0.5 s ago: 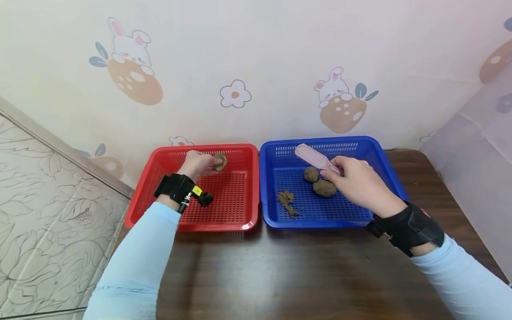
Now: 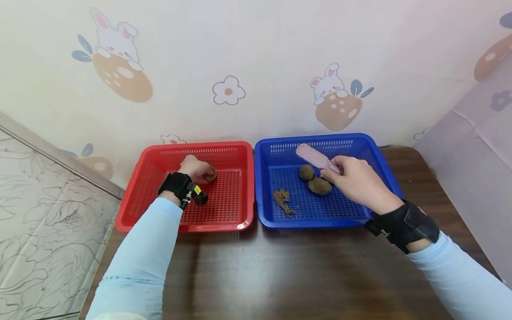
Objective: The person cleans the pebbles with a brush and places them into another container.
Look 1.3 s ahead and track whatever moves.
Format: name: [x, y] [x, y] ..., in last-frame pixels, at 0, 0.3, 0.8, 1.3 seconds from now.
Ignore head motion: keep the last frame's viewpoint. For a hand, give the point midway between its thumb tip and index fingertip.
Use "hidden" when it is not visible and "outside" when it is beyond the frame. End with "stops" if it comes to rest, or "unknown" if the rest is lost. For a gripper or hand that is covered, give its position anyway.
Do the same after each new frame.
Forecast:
pink brush: [318, 160] [315, 160] [320, 154] [331, 150]
left hand: [217, 173] [210, 176] [219, 166] [295, 144]
right hand: [333, 172] [329, 171] [335, 166] [345, 162]

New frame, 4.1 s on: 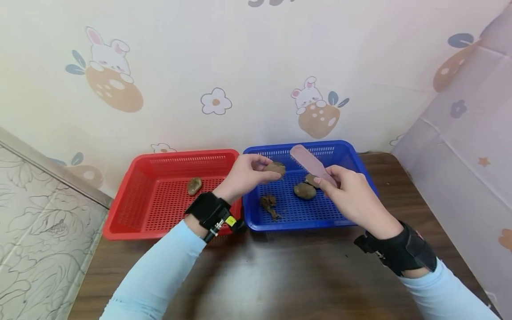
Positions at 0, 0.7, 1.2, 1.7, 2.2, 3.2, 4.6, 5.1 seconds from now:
pink brush: [313, 165] [291, 191] [293, 187] [288, 187] [289, 182] [289, 183] [298, 170] [294, 173]
dark round pebble: [275, 169] [270, 179] stops
left hand: [285, 170] [276, 174] [274, 172] [272, 172] [268, 172] [269, 170] [273, 172] [273, 174]
right hand: [326, 180] [306, 203] [306, 198] [303, 196] [302, 194] [303, 194] [310, 187] [307, 190]

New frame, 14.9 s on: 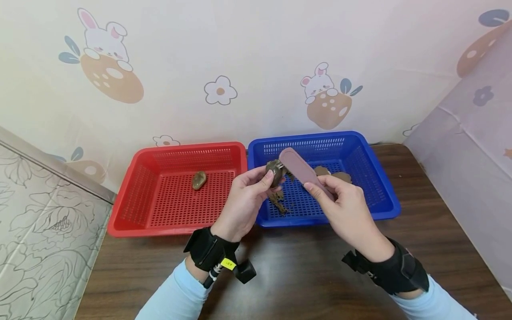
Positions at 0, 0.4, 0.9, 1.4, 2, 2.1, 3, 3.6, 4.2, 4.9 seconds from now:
left hand: [284, 169] [284, 168] [280, 168] [280, 168] [276, 162] [276, 162] [285, 161] [287, 167] [284, 168] [283, 170]

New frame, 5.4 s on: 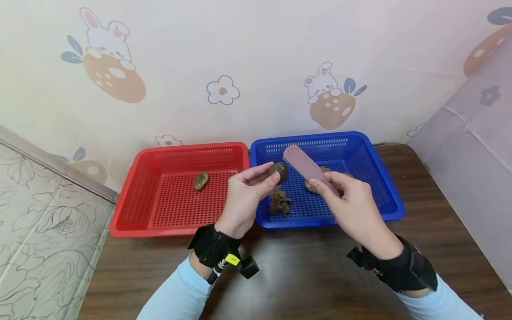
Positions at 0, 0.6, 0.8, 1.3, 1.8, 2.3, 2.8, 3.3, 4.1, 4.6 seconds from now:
pink brush: [307, 168] [298, 174] [304, 169] [305, 169] [300, 172] [304, 168] [297, 171] [300, 169] [306, 164] [315, 161]
dark round pebble: [278, 172] [278, 174] [281, 175] [279, 176] [273, 174] [273, 173] [273, 173] [275, 171] [255, 164] [204, 145]
left hand: [283, 170] [286, 171] [287, 173] [283, 171] [278, 166] [276, 166] [280, 165] [282, 168] [265, 157] [216, 137]
right hand: [321, 184] [315, 187] [320, 183] [318, 184] [316, 188] [317, 184] [312, 186] [314, 184] [321, 178] [329, 174]

